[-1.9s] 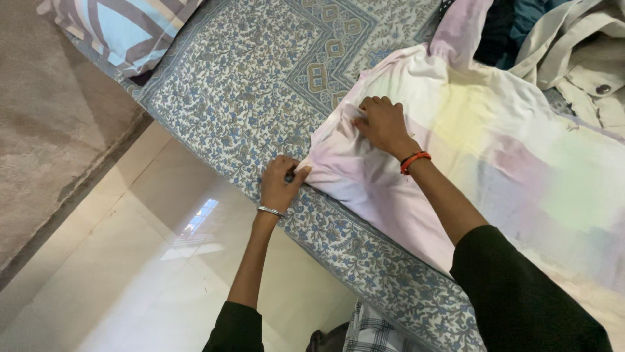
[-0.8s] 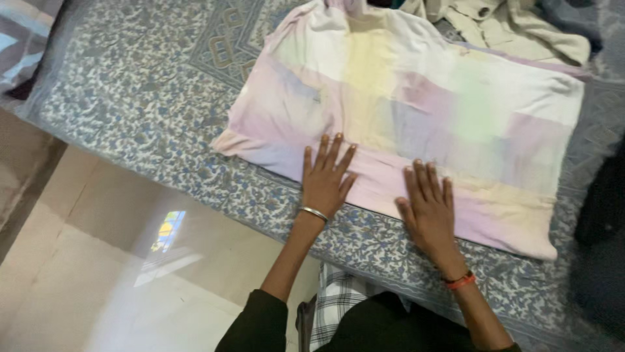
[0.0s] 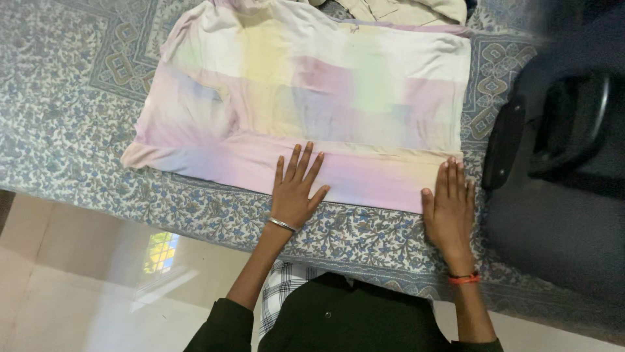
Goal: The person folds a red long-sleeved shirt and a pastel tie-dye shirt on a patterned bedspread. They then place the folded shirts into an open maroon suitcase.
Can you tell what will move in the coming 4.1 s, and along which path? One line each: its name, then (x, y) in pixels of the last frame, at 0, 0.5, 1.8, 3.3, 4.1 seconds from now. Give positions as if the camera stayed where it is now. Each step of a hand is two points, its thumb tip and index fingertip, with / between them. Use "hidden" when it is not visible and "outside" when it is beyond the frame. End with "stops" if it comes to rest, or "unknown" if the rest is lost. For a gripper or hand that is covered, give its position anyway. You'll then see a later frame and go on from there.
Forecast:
pastel tie-dye shirt: (312, 103) (307, 103) (307, 126) (306, 121) (299, 120)
left hand: (328, 186)/(322, 152) (329, 142)/(326, 111) (246, 99)/(248, 96) (337, 105)/(328, 71) (376, 100)/(374, 68)
right hand: (426, 189)/(447, 163) (355, 149)/(370, 116) (428, 122)/(442, 114) (417, 96)/(434, 75) (441, 100)/(448, 71)

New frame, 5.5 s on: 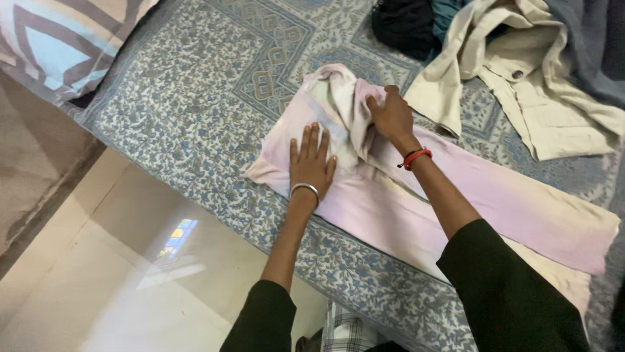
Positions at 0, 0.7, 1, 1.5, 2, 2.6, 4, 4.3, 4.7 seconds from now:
pastel tie-dye shirt: (425, 196) (427, 195) (429, 207) (432, 199) (420, 187) (424, 202) (400, 203) (369, 181) (350, 163)
left hand: (334, 159)/(324, 131) (290, 148)/(296, 141) (290, 165)/(289, 145) (319, 128)/(322, 114) (329, 103)/(329, 81) (354, 155)/(345, 123) (424, 201)/(457, 196) (351, 160)/(384, 153) (282, 118)/(314, 114)
right hand: (368, 100)/(387, 89) (330, 179)/(326, 149) (367, 177)/(364, 171) (372, 142)/(368, 130) (374, 130)/(386, 103) (489, 207)/(520, 183) (449, 218)/(471, 185) (378, 172)/(399, 140) (305, 133)/(324, 99)

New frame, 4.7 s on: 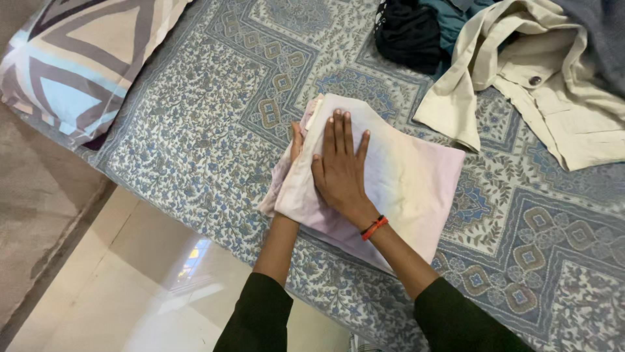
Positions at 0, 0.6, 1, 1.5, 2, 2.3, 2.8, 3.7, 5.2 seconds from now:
pastel tie-dye shirt: (366, 181) (363, 182) (356, 184) (358, 197) (505, 300) outside (563, 331) (534, 315) (541, 314)
left hand: (292, 140)/(323, 132) (297, 158)/(282, 138) (312, 173)/(296, 143) (412, 202)/(411, 173) (598, 321)/(589, 279) outside (480, 298)/(527, 299) outside/(484, 289) (520, 338)/(515, 300)
right hand: (317, 156)/(334, 120) (307, 157)/(324, 125) (424, 212)/(455, 192) (434, 208)/(430, 189) (620, 313)/(604, 298) outside (593, 310)/(608, 277) (505, 249)/(526, 221) outside

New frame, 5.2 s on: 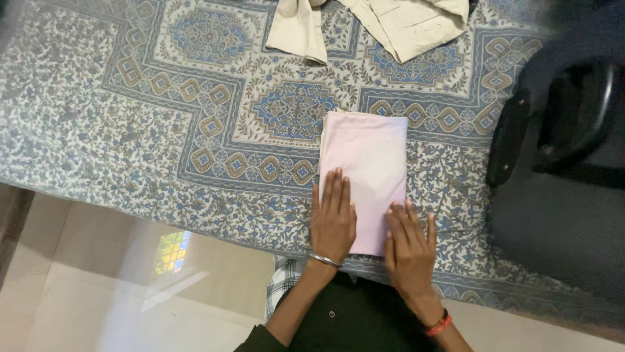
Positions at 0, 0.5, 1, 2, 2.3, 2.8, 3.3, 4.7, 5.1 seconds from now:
pastel tie-dye shirt: (363, 183) (361, 176) (365, 181) (376, 182) (377, 179) (379, 179) (499, 201) outside outside
left hand: (353, 206)/(344, 177) (343, 132)/(342, 103) (370, 184)/(362, 152) (289, 163)/(320, 160) (293, 170)/(313, 164) (318, 161)/(322, 152) (352, 134)/(365, 132) outside outside
right hand: (391, 230)/(390, 208) (379, 149)/(398, 121) (386, 183)/(408, 169) (375, 233)/(368, 205) (421, 206)/(445, 186) (437, 188)/(447, 176) outside outside outside

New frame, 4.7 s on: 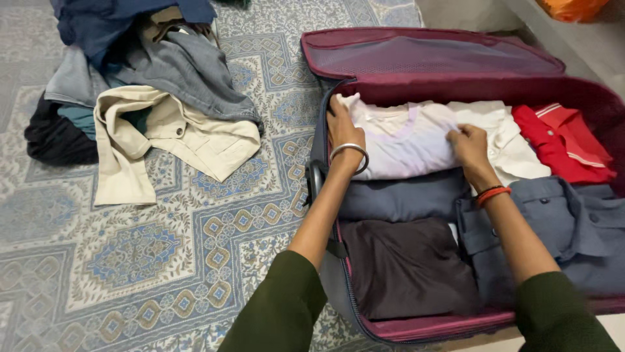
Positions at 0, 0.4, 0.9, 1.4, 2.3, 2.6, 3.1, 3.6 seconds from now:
left hand: (351, 127)/(333, 95) (352, 128)/(334, 94) (380, 145)/(361, 110) (361, 111)/(357, 110) (373, 132)/(364, 110) (381, 158)/(364, 130) (376, 134)/(367, 113) (380, 194)/(354, 158)
right hand: (449, 135)/(452, 129) (447, 136)/(465, 117) (411, 142)/(419, 115) (410, 145)/(418, 118) (415, 141)/(423, 113) (415, 143)/(422, 115) (413, 143)/(422, 116) (390, 198)/(397, 157)

